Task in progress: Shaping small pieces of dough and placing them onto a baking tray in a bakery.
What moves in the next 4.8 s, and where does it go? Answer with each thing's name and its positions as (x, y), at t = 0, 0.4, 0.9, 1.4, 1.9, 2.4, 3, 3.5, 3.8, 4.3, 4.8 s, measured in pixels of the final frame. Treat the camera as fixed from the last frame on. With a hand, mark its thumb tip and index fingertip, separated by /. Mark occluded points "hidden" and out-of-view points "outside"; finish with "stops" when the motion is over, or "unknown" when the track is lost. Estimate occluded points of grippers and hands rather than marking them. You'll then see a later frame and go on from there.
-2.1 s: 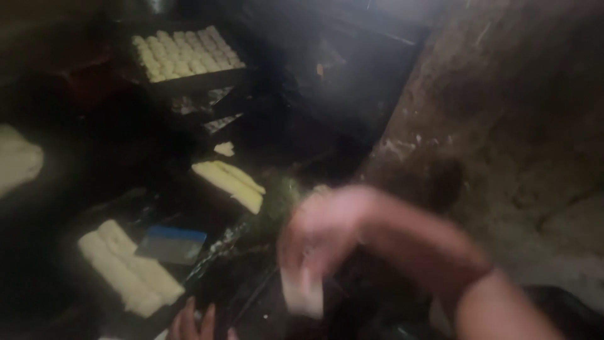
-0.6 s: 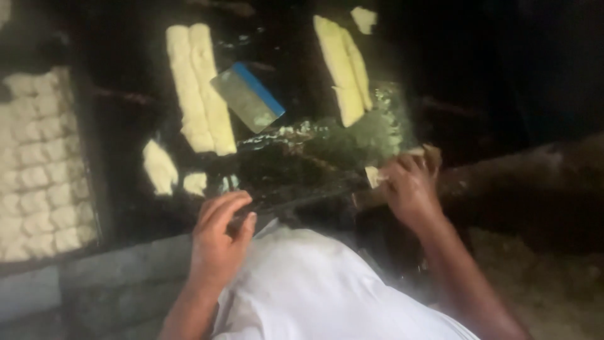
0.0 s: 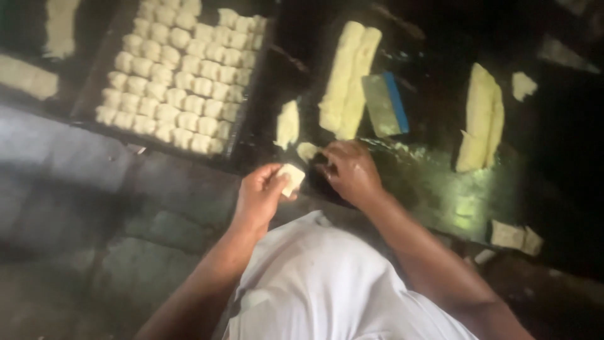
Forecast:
square dough piece: (291, 178) (307, 144) (312, 158) (307, 160) (344, 180) (357, 200) (337, 185) (328, 169) (316, 142) (206, 21) (199, 30)
left hand: (292, 179)/(296, 174) (298, 149)/(294, 136) (305, 162)/(304, 161) (298, 156)/(313, 155) (347, 189)/(339, 190) (360, 204)/(366, 194) (332, 180)/(330, 161) (215, 153)/(210, 131) (161, 154)/(151, 132) (134, 148)/(118, 126) (150, 136)/(138, 114)
right hand: (319, 170)/(319, 156) (313, 169)/(311, 162) (318, 159)/(320, 156) (304, 182)/(309, 159) (362, 172)/(357, 160) (359, 220)/(369, 206) (348, 184)/(344, 174) (339, 170)/(340, 160) (328, 139)/(334, 131) (231, 21)/(230, 10) (246, 4)/outside

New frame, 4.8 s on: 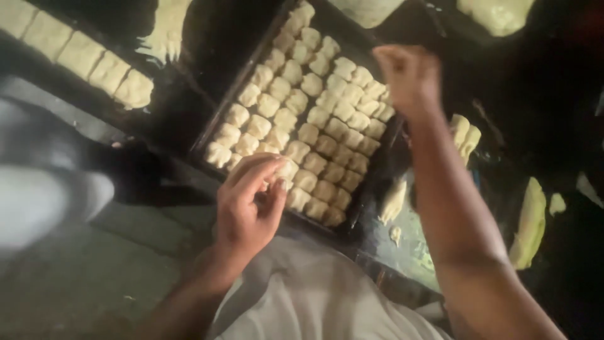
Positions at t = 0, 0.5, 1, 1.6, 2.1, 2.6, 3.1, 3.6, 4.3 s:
square dough piece: hidden hidden outside (454, 299) (448, 280) (447, 291) (401, 256) (424, 278) (432, 270)
left hand: (282, 181)/(284, 158) (345, 201)/(350, 188) (432, 278)/(445, 266) (427, 286)/(428, 283) (423, 274)/(426, 265) (392, 273)/(380, 268) (379, 259)/(366, 258) (400, 271)/(406, 260) (399, 266)/(403, 249)
right hand: (379, 62)/(378, 55) (524, 264)/(522, 249) outside (446, 292)/(455, 285) (424, 264)/(429, 256) (463, 283)/(469, 282) (414, 271)/(422, 241) (419, 269)/(426, 267) (425, 277)/(430, 259)

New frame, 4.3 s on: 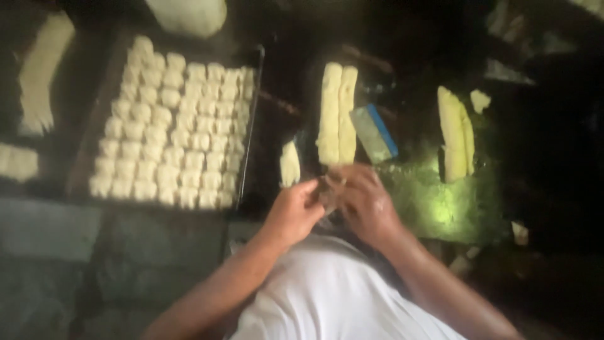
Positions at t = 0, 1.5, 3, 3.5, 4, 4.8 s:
square dough piece: (329, 192) (212, 80) hidden hidden (175, 49) (175, 49)
small dough piece: (520, 232) (520, 232) (520, 232) (503, 215) (436, 187) (279, 122)
tiny dough scrap: (297, 185) (297, 185) (297, 185) (288, 190) (272, 170) hidden
left hand: (325, 205)/(325, 189) (148, 206)/(143, 186) (218, 181)/(218, 170) (283, 201)/(287, 188) (285, 181)/(287, 179) (296, 135)/(287, 131)
right hand: (341, 201)/(331, 184) (229, 99)/(231, 63) (403, 160)/(392, 145) (484, 235)/(490, 226) (325, 169)/(315, 171) (311, 191)/(305, 185)

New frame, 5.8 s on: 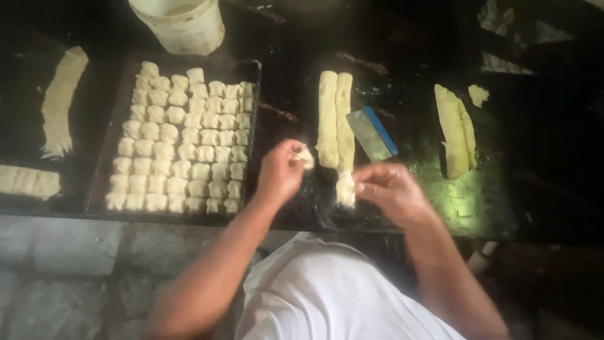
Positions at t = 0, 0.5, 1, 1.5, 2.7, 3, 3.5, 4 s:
small dough piece: (304, 158) (344, 183) (342, 184) (345, 188) (289, 178) (303, 177) (280, 169) (286, 168)
blue-handled dough scraper: (372, 134) (372, 134) (372, 134) (372, 134) (380, 127) (370, 118) (342, 191) (384, 160)
elongated dough scrap: (345, 189) (288, 167) stops
left hand: (297, 160)/(299, 151) (349, 195)/(322, 140) (334, 179)/(344, 174) (344, 197)/(333, 195) (295, 182)/(293, 166) (309, 185)/(308, 168) (286, 179)/(281, 161) (288, 177)/(282, 159)
right hand: (352, 191)/(347, 182) (343, 177)/(340, 174) (346, 199)/(346, 188) (350, 193)/(343, 182) (390, 145)/(397, 127) (369, 135)/(387, 97) (376, 192)/(363, 180) (416, 176)/(418, 167)

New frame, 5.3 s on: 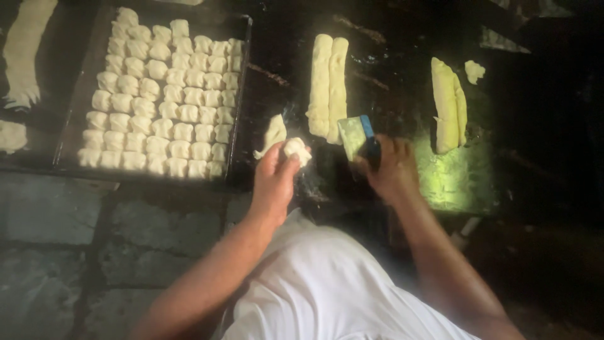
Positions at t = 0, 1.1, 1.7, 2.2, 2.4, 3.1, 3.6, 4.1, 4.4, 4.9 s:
small dough piece: (296, 151) (329, 170) (324, 157) (320, 156) (315, 158) (304, 177) (307, 166) (184, 17) (197, 27) (197, 27)
long dough strip: (338, 90) (338, 90) (338, 90) (338, 90) (338, 90) (338, 90) (338, 90) (347, 89) (351, 88) (356, 87)
left hand: (300, 157)/(304, 143) (329, 171)/(335, 154) (316, 159)/(327, 152) (310, 158)/(320, 151) (306, 158)/(317, 151) (276, 164)/(254, 125) (178, 170)/(165, 146) (121, 171)/(103, 152) (114, 176)/(100, 156) (221, 155)/(219, 137)
right hand: (353, 161)/(370, 136) (368, 137)/(375, 116) (335, 168)/(338, 167) (331, 165)/(330, 167) (328, 166)/(331, 171) (312, 172)/(311, 167) (304, 160)/(301, 156) (190, 16)/(188, 8) (254, 7)/outside (341, 43)/(345, 30)

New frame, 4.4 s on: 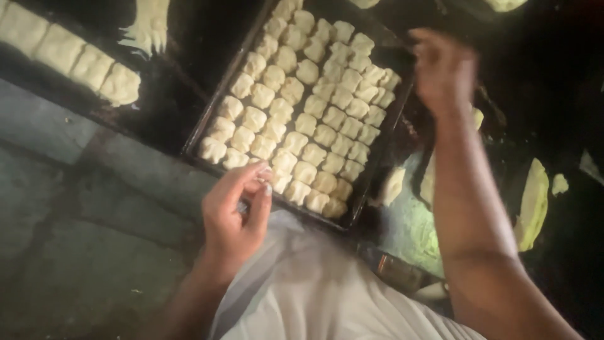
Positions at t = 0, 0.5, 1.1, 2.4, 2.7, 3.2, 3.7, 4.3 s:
long dough strip: (452, 161) (448, 155) (446, 316) (503, 292) (503, 288) (509, 292) stops
left hand: (265, 187)/(263, 163) (371, 210)/(380, 193) (426, 236)/(450, 233) (466, 281)/(465, 266) (459, 276)/(459, 261) (451, 273)/(450, 260) (447, 269)/(446, 259) (424, 253)/(429, 241)
right hand: (428, 56)/(420, 36) (464, 115)/(472, 103) outside/(519, 335) (500, 303)/(508, 290) (481, 295)/(488, 282) (466, 291)/(473, 278) (453, 285)/(461, 269) (428, 278)/(438, 258)

